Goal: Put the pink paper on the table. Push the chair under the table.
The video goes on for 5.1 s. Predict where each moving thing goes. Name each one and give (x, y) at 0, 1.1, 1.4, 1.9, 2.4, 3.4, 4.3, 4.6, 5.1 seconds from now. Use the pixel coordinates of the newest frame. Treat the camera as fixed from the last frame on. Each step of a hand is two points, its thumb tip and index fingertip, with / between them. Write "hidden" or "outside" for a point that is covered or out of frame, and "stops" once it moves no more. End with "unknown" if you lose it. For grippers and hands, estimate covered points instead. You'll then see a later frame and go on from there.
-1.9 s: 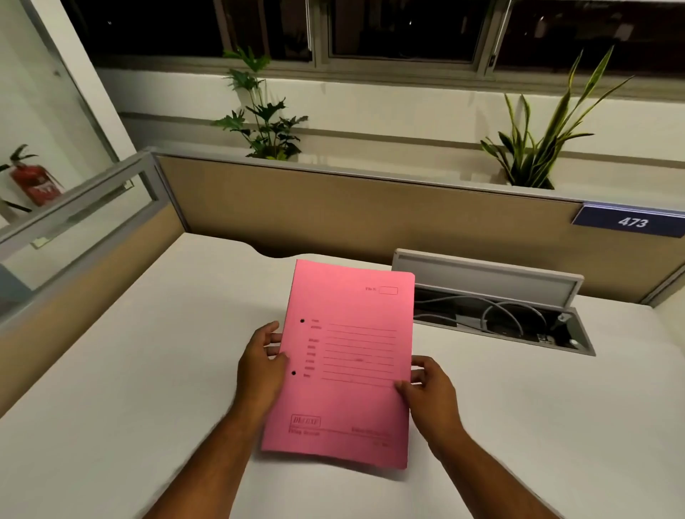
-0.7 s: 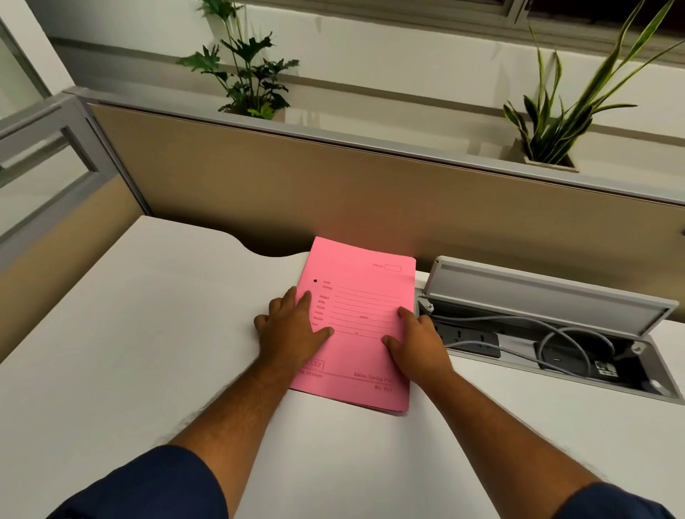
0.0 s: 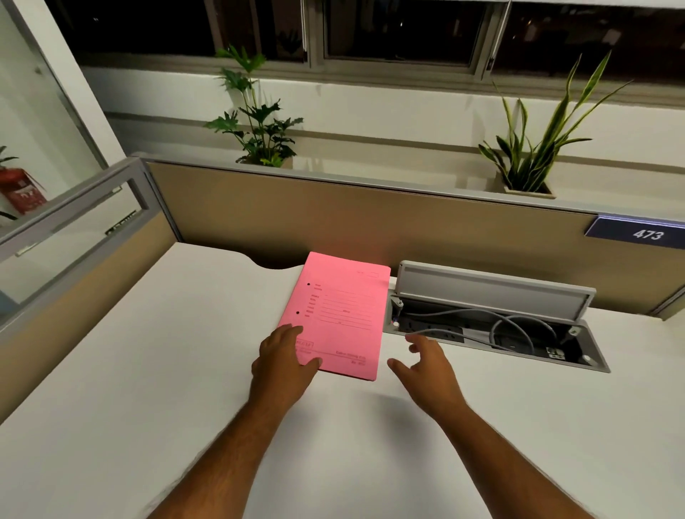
left hand: (319, 358)/(299, 326) outside outside outside unknown
right hand: (390, 358)/(408, 335) outside outside outside unknown

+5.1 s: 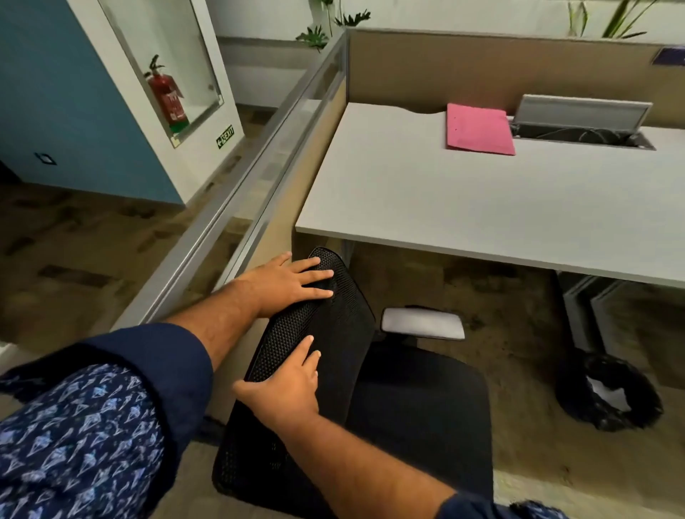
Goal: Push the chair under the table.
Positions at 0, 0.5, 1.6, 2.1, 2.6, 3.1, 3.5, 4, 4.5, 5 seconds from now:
black mesh-back office chair: (359, 385) (368, 394) (472, 438) (529, 456) (586, 476) (604, 481) (604, 473) (587, 435) (559, 376) (530, 340)
left hand: (278, 297)/(333, 285) (294, 306)/(352, 283) (414, 392)/(448, 341) (528, 481)/(515, 416) outside/(606, 473) outside/(642, 508) outside outside/(639, 464) (627, 418)/(591, 367) (578, 337)/(556, 302)
right hand: (235, 384)/(312, 333) (266, 379)/(335, 330) (449, 503)/(457, 399) outside/(569, 473) outside outside outside outside outside outside

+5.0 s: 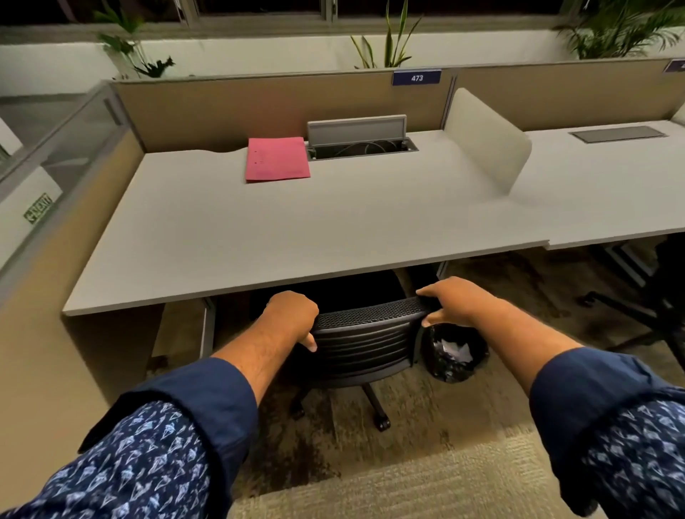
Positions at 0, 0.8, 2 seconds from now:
black mesh-back office chair: (353, 342) (355, 306) (350, 303)
left hand: (315, 349)/(306, 319) (306, 302)/(304, 273) (311, 285)/(301, 273)
right hand: (423, 325)/(418, 289) (405, 278)/(404, 261) (388, 270)/(398, 258)

